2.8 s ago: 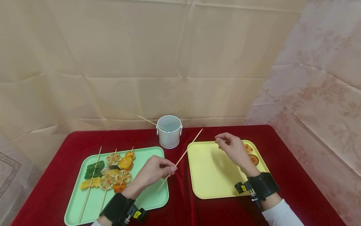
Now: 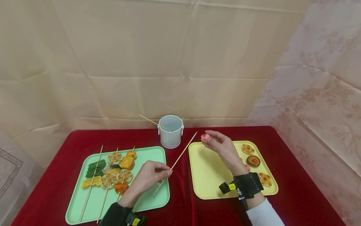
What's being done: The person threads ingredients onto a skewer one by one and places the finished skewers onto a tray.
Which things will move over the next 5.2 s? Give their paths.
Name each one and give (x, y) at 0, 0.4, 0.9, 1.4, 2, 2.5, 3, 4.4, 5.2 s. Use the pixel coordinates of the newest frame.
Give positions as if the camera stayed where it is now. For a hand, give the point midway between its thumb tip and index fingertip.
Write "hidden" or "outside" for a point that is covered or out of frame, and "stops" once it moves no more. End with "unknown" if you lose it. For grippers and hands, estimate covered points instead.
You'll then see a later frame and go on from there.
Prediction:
wooden skewer: (175, 164) (179, 165) (179, 166) (178, 166) (178, 166) (181, 160) (183, 161) (180, 159) (177, 160)
pink meatball: (205, 137) (205, 136) (204, 136) (199, 138) (198, 140) (188, 149) (189, 150) (180, 159) (177, 159)
left hand: (172, 172) (173, 175) (173, 176) (176, 172) (177, 171) (181, 166) (183, 166) (179, 166) (176, 166)
right hand: (207, 136) (206, 134) (205, 134) (202, 133) (198, 138) (190, 146) (190, 149) (209, 142) (232, 152)

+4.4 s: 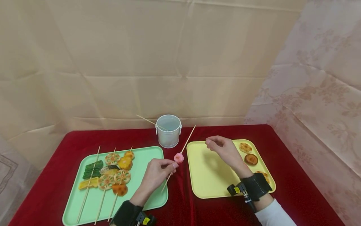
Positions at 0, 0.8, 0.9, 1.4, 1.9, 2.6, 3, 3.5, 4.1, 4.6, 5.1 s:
wooden skewer: (178, 159) (175, 160) (175, 160) (175, 160) (176, 160) (175, 161) (175, 162) (176, 164) (178, 167) stops
pink meatball: (178, 158) (175, 159) (175, 159) (175, 159) (176, 160) (175, 161) (175, 161) (176, 164) (177, 167) stops
pink meatball: (236, 160) (236, 160) (236, 160) (235, 158) (232, 156) (213, 150) (205, 148) (202, 143) (203, 136) (203, 135) (199, 138)
left hand: (177, 166) (174, 166) (174, 166) (175, 166) (175, 167) (175, 168) (174, 169) (174, 171) (175, 175) stops
right hand: (207, 141) (230, 151) (232, 153) (233, 157) (232, 155) (211, 145) (205, 143) (202, 139) (205, 133) (204, 132) (201, 135)

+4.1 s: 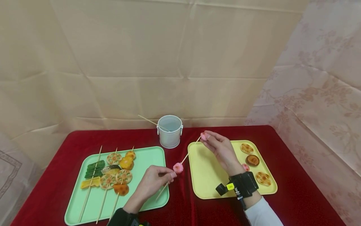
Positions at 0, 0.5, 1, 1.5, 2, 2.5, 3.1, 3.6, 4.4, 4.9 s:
pink meatball: (204, 136) (204, 135) (200, 138) (190, 148) (187, 153) (185, 154) (182, 154) stops
pink meatball: (245, 168) (245, 168) (245, 168) (245, 168) (245, 168) (245, 168) (245, 168) (244, 168) (242, 163) (225, 152)
right hand: (206, 134) (206, 133) (202, 136) (192, 146) (188, 152) (190, 151) (221, 151) (240, 161) (240, 161) (223, 151)

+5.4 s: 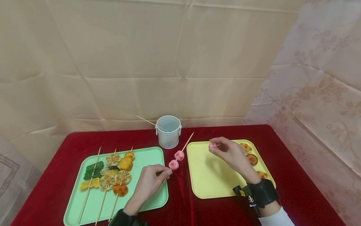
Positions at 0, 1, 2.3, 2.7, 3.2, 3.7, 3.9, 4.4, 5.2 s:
wooden skewer: (174, 164) (174, 168) (176, 168) (177, 167) (173, 167) (162, 171) (154, 175) (142, 180) (137, 182)
pink meatball: (174, 165) (174, 168) (176, 168) (176, 168) (173, 167) (162, 171) (155, 173) (142, 178) (137, 180)
pink meatball: (179, 156) (180, 160) (182, 160) (183, 158) (179, 158) (167, 161) (159, 163) (145, 167) (139, 170)
pink meatball: (213, 146) (204, 137) (196, 141) (190, 148) (183, 149) (171, 152) (162, 153) (147, 159) (142, 161)
left hand: (172, 172) (172, 175) (174, 176) (175, 175) (172, 174) (162, 180) (155, 183) (143, 188) (138, 190)
right hand: (210, 147) (204, 135) (196, 139) (190, 146) (190, 146) (196, 144) stops

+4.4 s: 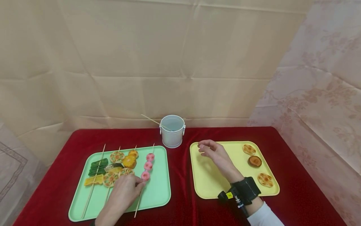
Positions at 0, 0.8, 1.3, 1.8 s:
left hand: (146, 186) (141, 188) (150, 148) unknown

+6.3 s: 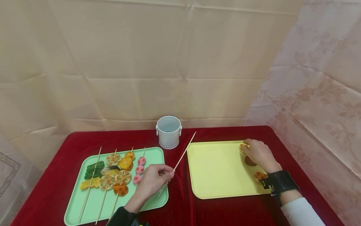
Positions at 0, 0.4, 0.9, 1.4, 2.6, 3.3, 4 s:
lotus root slice: (245, 148) (244, 148) (245, 148) (242, 148) (212, 137) (206, 136) (199, 140)
right hand: (242, 146) (243, 149) (244, 147) (243, 146) (214, 135) (210, 132) (205, 136)

